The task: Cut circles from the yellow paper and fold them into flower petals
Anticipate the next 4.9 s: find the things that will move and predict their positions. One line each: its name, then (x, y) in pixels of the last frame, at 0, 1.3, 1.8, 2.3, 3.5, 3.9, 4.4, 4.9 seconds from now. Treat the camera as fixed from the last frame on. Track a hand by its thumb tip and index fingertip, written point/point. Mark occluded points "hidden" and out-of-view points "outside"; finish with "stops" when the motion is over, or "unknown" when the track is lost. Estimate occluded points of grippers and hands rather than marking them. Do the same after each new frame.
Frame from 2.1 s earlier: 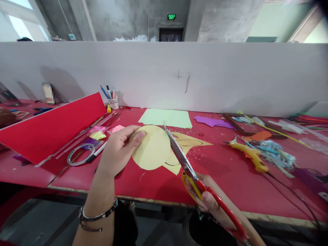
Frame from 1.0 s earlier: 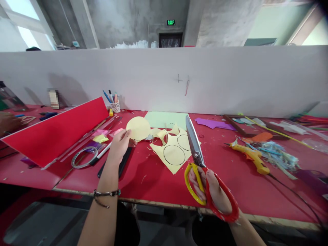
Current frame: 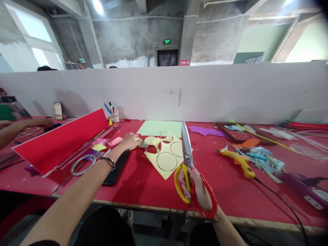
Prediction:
scissors with red and yellow handles: (190, 167) (203, 162) (206, 161) (209, 160) (194, 162) (174, 174) (169, 178) (171, 176)
yellow paper sheet with drawn circles: (167, 154) (172, 161) (171, 160) (176, 156) (150, 143) (133, 135) (134, 135) (141, 139)
right hand: (190, 166)/(182, 182) (189, 159)/(193, 168) unknown

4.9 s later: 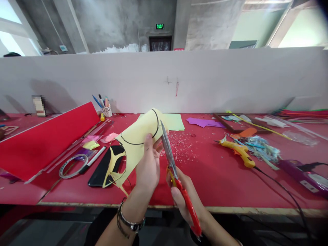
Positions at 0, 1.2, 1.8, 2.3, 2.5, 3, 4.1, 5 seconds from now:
scissors with red and yellow handles: (175, 174) (176, 176) (180, 173) (182, 174) (182, 175) (184, 173) stops
yellow paper sheet with drawn circles: (138, 135) (140, 135) (147, 134) (148, 134) (148, 134) (152, 133) stops
left hand: (151, 130)/(157, 131) (152, 133)/(159, 135) (158, 134)/(165, 138) (160, 136)/(167, 138) (160, 135)/(166, 138) (164, 138)/(169, 142) (158, 141)/(160, 142) (160, 141)/(166, 148)
right hand: (168, 186)/(173, 188) (175, 185)/(175, 193) (183, 185)/(177, 189) (185, 183)/(178, 190) (185, 182)/(178, 189) (189, 182)/(180, 190) (190, 180)/(179, 184) (192, 178)/(184, 188)

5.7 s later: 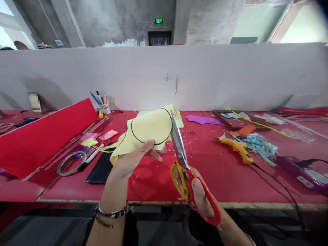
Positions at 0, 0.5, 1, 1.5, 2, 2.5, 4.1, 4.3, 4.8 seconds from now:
yellow paper sheet with drawn circles: (150, 128) (147, 128) (145, 129) (144, 130) (144, 130) (143, 126) (145, 125) stops
left hand: (156, 139)/(157, 153) (151, 138)/(152, 149) (146, 140)/(149, 159) (146, 143)/(140, 158) (144, 144)/(140, 157) (138, 137)/(135, 148) (141, 130)/(142, 131) (142, 130)/(143, 131) (143, 130)/(145, 131)
right hand: (189, 177)/(183, 185) (190, 176)/(180, 184) (190, 182)/(180, 183) (189, 179)/(179, 185) (189, 180)/(178, 186) (188, 177)/(181, 186) (190, 190)/(178, 186) (188, 189)/(178, 184) (188, 191)/(175, 183)

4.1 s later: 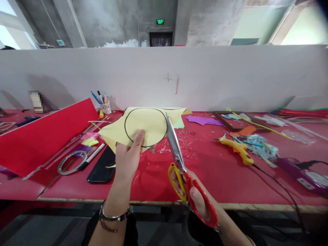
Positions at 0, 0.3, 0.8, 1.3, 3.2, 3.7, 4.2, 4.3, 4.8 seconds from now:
yellow paper sheet with drawn circles: (146, 125) (146, 125) (147, 125) (152, 125) (146, 123) stops
left hand: (142, 130)/(143, 131) (142, 130)/(143, 131) (144, 130)/(146, 131) (149, 132)/(150, 130) (143, 130)/(143, 130) (146, 134)/(150, 142) (146, 133)/(148, 141) (146, 134)/(148, 140) (139, 131)/(140, 130)

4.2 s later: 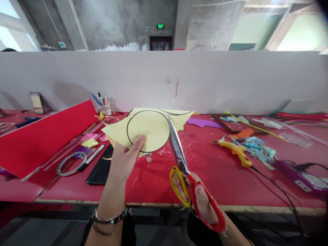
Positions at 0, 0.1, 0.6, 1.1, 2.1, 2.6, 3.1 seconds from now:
yellow paper sheet with drawn circles: (149, 126) (149, 126) (148, 125) (150, 125) (155, 126) (149, 124) (162, 125)
left hand: (146, 135)/(149, 142) (147, 135)/(148, 142) (140, 133)/(140, 131) (140, 135)/(139, 143) (142, 137)/(140, 146) (132, 130)/(136, 135) (137, 133)/(136, 143)

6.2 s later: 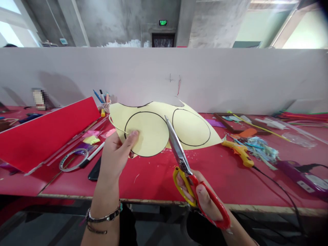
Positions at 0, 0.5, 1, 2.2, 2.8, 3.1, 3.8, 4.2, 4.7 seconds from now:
left hand: (137, 131)/(136, 134) (131, 127)/(132, 127) (137, 129)/(138, 132) (148, 136)/(146, 124) (145, 130)/(145, 133) (147, 132)/(145, 138) (146, 132)/(145, 141) (148, 131)/(144, 142) (149, 133)/(145, 144)
right hand: (197, 185)/(185, 189) (196, 189)/(185, 191) (200, 190)/(184, 189) (195, 178)/(186, 187) (198, 194)/(181, 189) (199, 196)/(180, 189) unknown

